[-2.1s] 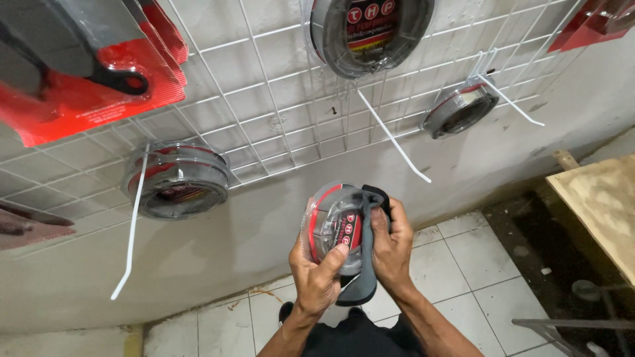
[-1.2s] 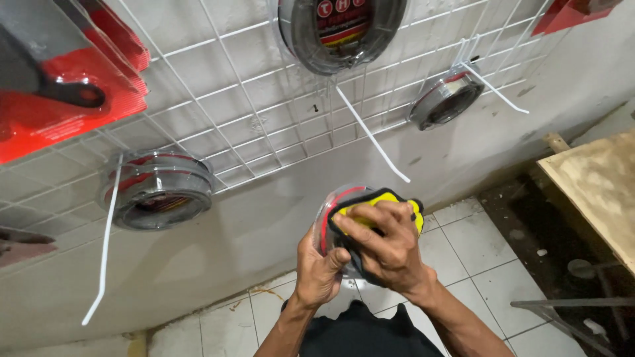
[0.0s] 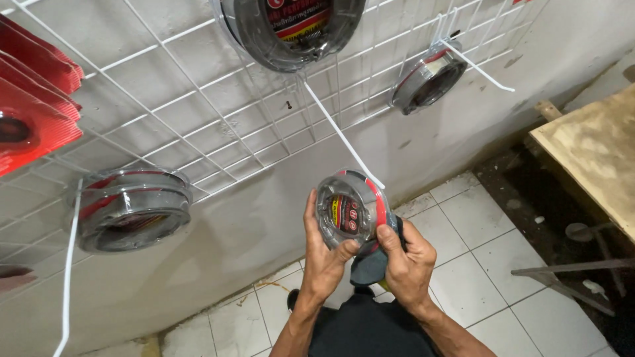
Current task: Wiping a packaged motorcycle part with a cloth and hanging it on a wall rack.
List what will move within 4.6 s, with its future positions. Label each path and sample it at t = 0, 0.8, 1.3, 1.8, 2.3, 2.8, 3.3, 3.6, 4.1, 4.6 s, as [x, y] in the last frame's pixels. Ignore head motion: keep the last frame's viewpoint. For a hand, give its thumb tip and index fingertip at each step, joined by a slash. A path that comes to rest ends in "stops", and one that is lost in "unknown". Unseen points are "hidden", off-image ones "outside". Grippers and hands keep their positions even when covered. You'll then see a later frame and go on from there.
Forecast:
round clear package of brake shoes with red and black label: [350, 212] [357, 233] [347, 236] [350, 247] [343, 250] [327, 245] [330, 255] [331, 257] [331, 257] [328, 225]
yellow and gray cloth: [375, 262] [441, 257] [353, 233] [361, 236] [351, 229] [425, 243] [449, 207] [451, 217] [437, 215] [355, 258]
left hand: [359, 247]/[314, 193] [317, 218]/[341, 220] [316, 230]/[349, 224] [311, 229]/[345, 224] [305, 233]/[338, 224] [287, 238]/[312, 231] [292, 245]/[314, 240] [296, 249]/[315, 242] [295, 249]/[318, 240] [319, 228]/[343, 225]
right hand: [381, 231]/[374, 227] [472, 233]/[464, 245] [331, 267]/[345, 246] [354, 254]/[343, 234] [345, 246]/[339, 227] [427, 203]/[427, 218] [458, 217]/[462, 211] [466, 207]/[476, 223] [466, 213]/[477, 233] [382, 275]/[380, 268]

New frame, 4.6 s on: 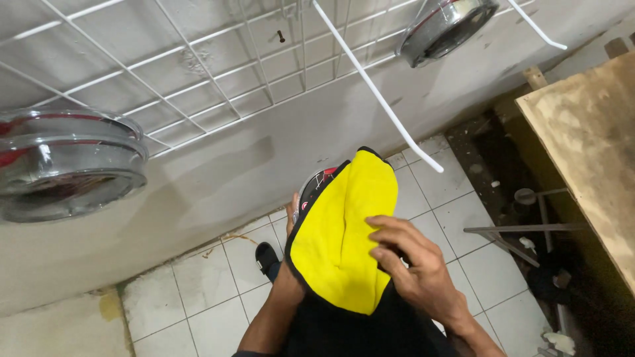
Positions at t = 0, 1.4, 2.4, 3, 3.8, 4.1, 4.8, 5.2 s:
round clear package of brake shoes with red and black label: [313, 193] [318, 253] [324, 236] [328, 238] [328, 232] [327, 252] [318, 233] [317, 224]
yellow and gray cloth: [345, 233] [353, 210] [364, 233] [364, 245] [384, 242] [373, 242] [370, 244] [364, 238]
left hand: [303, 196]/[329, 194] [305, 219]/[327, 216] [297, 230]/[337, 178] [315, 231]/[346, 210] [288, 226]/[324, 210] [298, 226]/[319, 224] [290, 209]/[313, 214] [298, 209]/[330, 210]
right hand: [375, 253]/[372, 245] [342, 256]/[324, 232] [351, 237]/[352, 207] [359, 225]/[343, 211] [379, 227]/[370, 209] [358, 234]/[339, 216] [355, 230]/[343, 206] [336, 245]/[323, 226]

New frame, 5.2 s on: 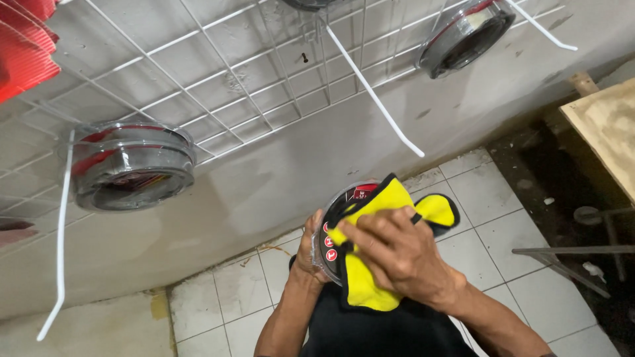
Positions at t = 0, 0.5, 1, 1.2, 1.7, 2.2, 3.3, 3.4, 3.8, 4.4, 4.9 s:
round clear package of brake shoes with red and black label: [339, 226] [342, 217] [342, 232] [339, 235] [347, 217] [337, 246] [324, 228] [322, 224] [336, 215] [331, 219] [336, 211]
yellow and gray cloth: [382, 238] [378, 238] [389, 245] [379, 246] [382, 237] [383, 250] [357, 252] [358, 251] [368, 243] [378, 241] [367, 244]
left hand: [323, 212]/[353, 214] [323, 213]/[350, 219] [312, 213]/[342, 221] [323, 215]/[354, 221] [325, 211]/[345, 213] [320, 225]/[336, 233] [300, 216]/[320, 221] [294, 215]/[310, 218] [291, 206]/[307, 213] [291, 212]/[296, 221] [309, 209]/[333, 215]
right hand: [356, 244]/[342, 224] [354, 258]/[333, 242] [379, 208]/[369, 191] [357, 229]/[341, 211] [368, 271]/[338, 266] [374, 223]/[352, 206] [345, 241]/[343, 207] [338, 253]/[339, 218] [354, 274]/[333, 260] [375, 224]/[364, 201] [346, 254]/[321, 235]

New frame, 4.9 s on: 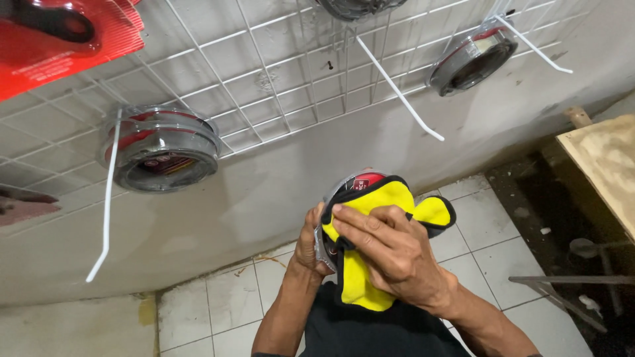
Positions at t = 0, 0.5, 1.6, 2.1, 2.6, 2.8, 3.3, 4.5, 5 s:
round clear package of brake shoes with red and black label: [345, 208] [347, 215] [350, 224] [350, 221] [343, 233] [352, 223] [347, 240] [342, 219] [348, 207]
yellow and gray cloth: [377, 233] [388, 247] [415, 229] [389, 226] [385, 230] [390, 243] [392, 250] [387, 243] [381, 235]
left hand: [320, 205]/[342, 212] [303, 198]/[319, 209] [306, 207]/[327, 213] [318, 205]/[343, 208] [330, 208]/[352, 214] [327, 205]/[345, 215] [330, 214]/[350, 219] [308, 215]/[325, 215] [315, 216]/[314, 221]
right hand: [356, 243]/[335, 222] [371, 280]/[350, 270] [393, 231]/[390, 211] [364, 258]/[350, 245] [354, 256]/[340, 247] [367, 288]/[343, 281] [391, 234]/[369, 211] [393, 238]/[383, 213] [364, 254]/[347, 235]

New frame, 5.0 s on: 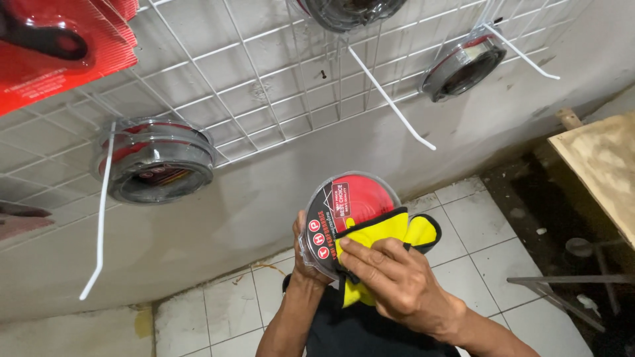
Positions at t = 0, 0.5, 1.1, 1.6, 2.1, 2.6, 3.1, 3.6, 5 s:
round clear package of brake shoes with red and black label: [347, 215] [352, 216] [346, 219] [353, 214] [339, 229] [346, 221] [331, 237] [355, 220] [357, 226]
yellow and gray cloth: [382, 243] [375, 244] [389, 265] [369, 252] [368, 257] [373, 249] [373, 253] [360, 296] [375, 256]
left hand: [315, 225]/[314, 230] [311, 217]/[329, 222] [299, 213]/[326, 203] [312, 225]/[320, 230] [305, 222]/[316, 231] [306, 216]/[329, 216] [311, 224]/[330, 229] [312, 212]/[335, 212] [322, 221]/[341, 226]
right hand: [365, 262]/[348, 244] [358, 266]/[339, 251] [378, 261]/[369, 251] [358, 269]/[344, 241] [368, 256]/[353, 232] [370, 259]/[350, 243] [355, 251]/[335, 236] [370, 282]/[342, 260] [352, 288]/[332, 275]

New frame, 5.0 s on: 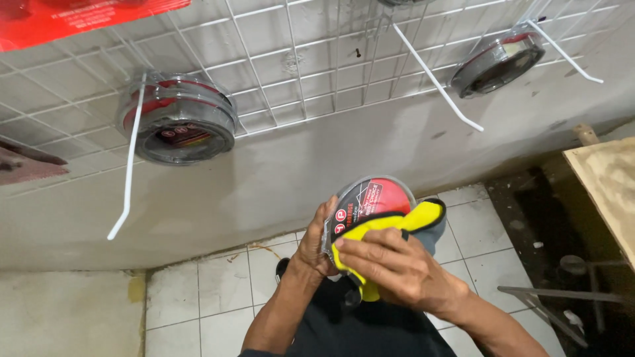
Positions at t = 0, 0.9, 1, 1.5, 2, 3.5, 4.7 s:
round clear package of brake shoes with red and black label: [367, 210] [359, 215] [361, 205] [357, 201] [354, 212] [367, 204] [384, 206]
yellow and gray cloth: [387, 238] [393, 231] [390, 234] [396, 249] [383, 222] [395, 251] [446, 241]
left hand: [333, 201]/[351, 209] [325, 192]/[349, 197] [326, 193]/[352, 197] [314, 184]/[338, 186] [338, 201]/[362, 209] [332, 192]/[358, 181] [360, 222]/[344, 167]
right hand: [360, 267]/[343, 252] [372, 238]/[362, 223] [362, 252]/[348, 240] [389, 236]/[380, 218] [391, 181]/[385, 175] [396, 223]/[393, 212] [443, 194]/[429, 193]

